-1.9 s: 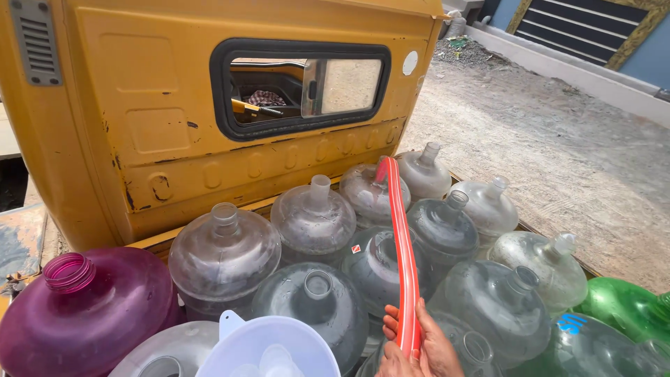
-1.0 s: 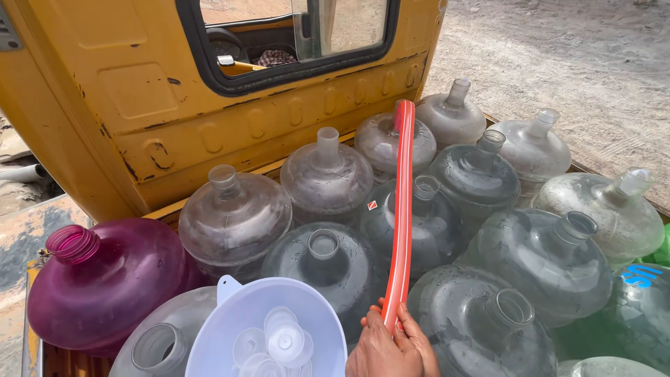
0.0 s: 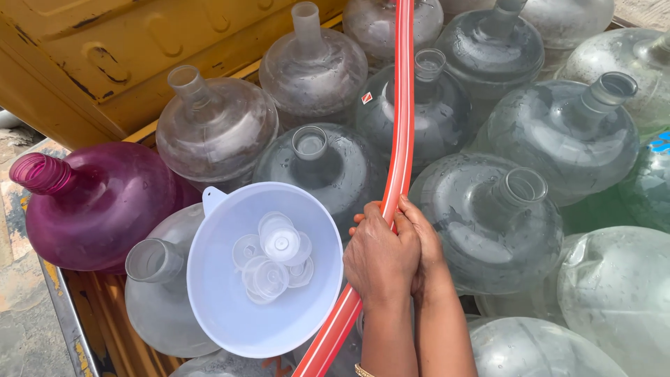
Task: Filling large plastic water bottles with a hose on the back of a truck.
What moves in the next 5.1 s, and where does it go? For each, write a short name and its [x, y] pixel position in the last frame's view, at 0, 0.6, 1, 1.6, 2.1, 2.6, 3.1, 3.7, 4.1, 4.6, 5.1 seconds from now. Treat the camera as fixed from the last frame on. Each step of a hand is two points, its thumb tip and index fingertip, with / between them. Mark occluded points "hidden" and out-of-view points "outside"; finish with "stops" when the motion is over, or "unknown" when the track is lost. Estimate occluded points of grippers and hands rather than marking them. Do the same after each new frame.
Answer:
red hose with white stripes: [399, 176] [403, 193] [405, 189] [407, 189] [408, 189] [411, 188] [410, 190] [399, 176] [399, 175] [394, 179] [395, 167]
left hand: [399, 216]/[383, 214] [405, 223]/[387, 223] [405, 216]/[386, 221] [406, 217]/[388, 227] [408, 216]/[387, 223] [407, 214]/[384, 228] [414, 209]/[384, 229] [397, 211]/[380, 212] [400, 207]/[380, 213] [396, 210]/[382, 217] [392, 205]/[378, 210]
right hand: [404, 197]/[373, 205] [411, 207]/[380, 210] [415, 203]/[381, 206] [418, 201]/[384, 206] [424, 200]/[396, 214] [431, 198]/[409, 208] [426, 206]/[419, 204] [394, 193]/[380, 192] [402, 185]/[379, 183] [399, 187]/[377, 184] [397, 182]/[375, 181]

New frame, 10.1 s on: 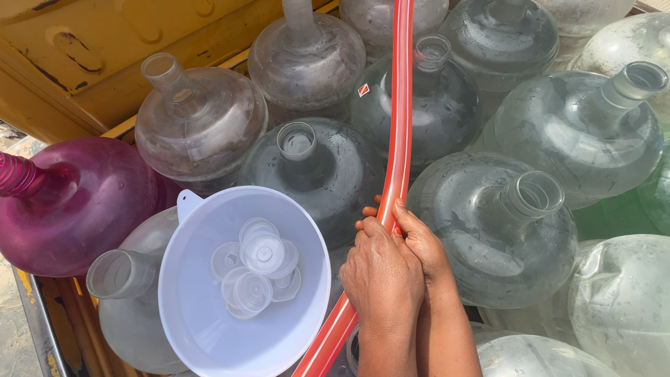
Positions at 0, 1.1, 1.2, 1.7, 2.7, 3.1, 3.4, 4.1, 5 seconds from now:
left hand: [397, 229]/[384, 237] [395, 231]/[385, 240] [396, 231]/[386, 241] [422, 216]/[393, 245] [408, 215]/[392, 244] [401, 215]/[385, 236] [400, 214]/[384, 235] [404, 210]/[385, 235] [404, 211]/[385, 235]

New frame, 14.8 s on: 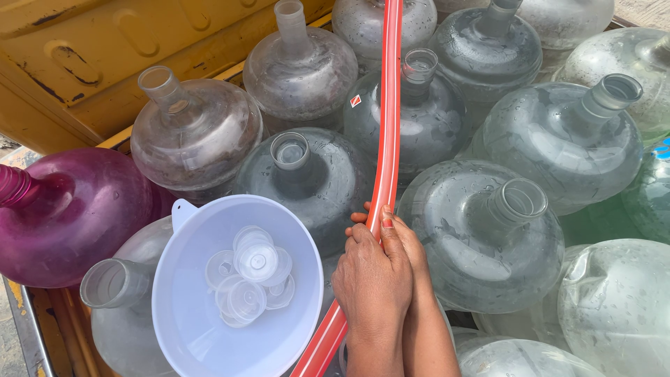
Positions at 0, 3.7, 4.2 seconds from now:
red hose with white stripes: [385, 184] [382, 139] [380, 139]

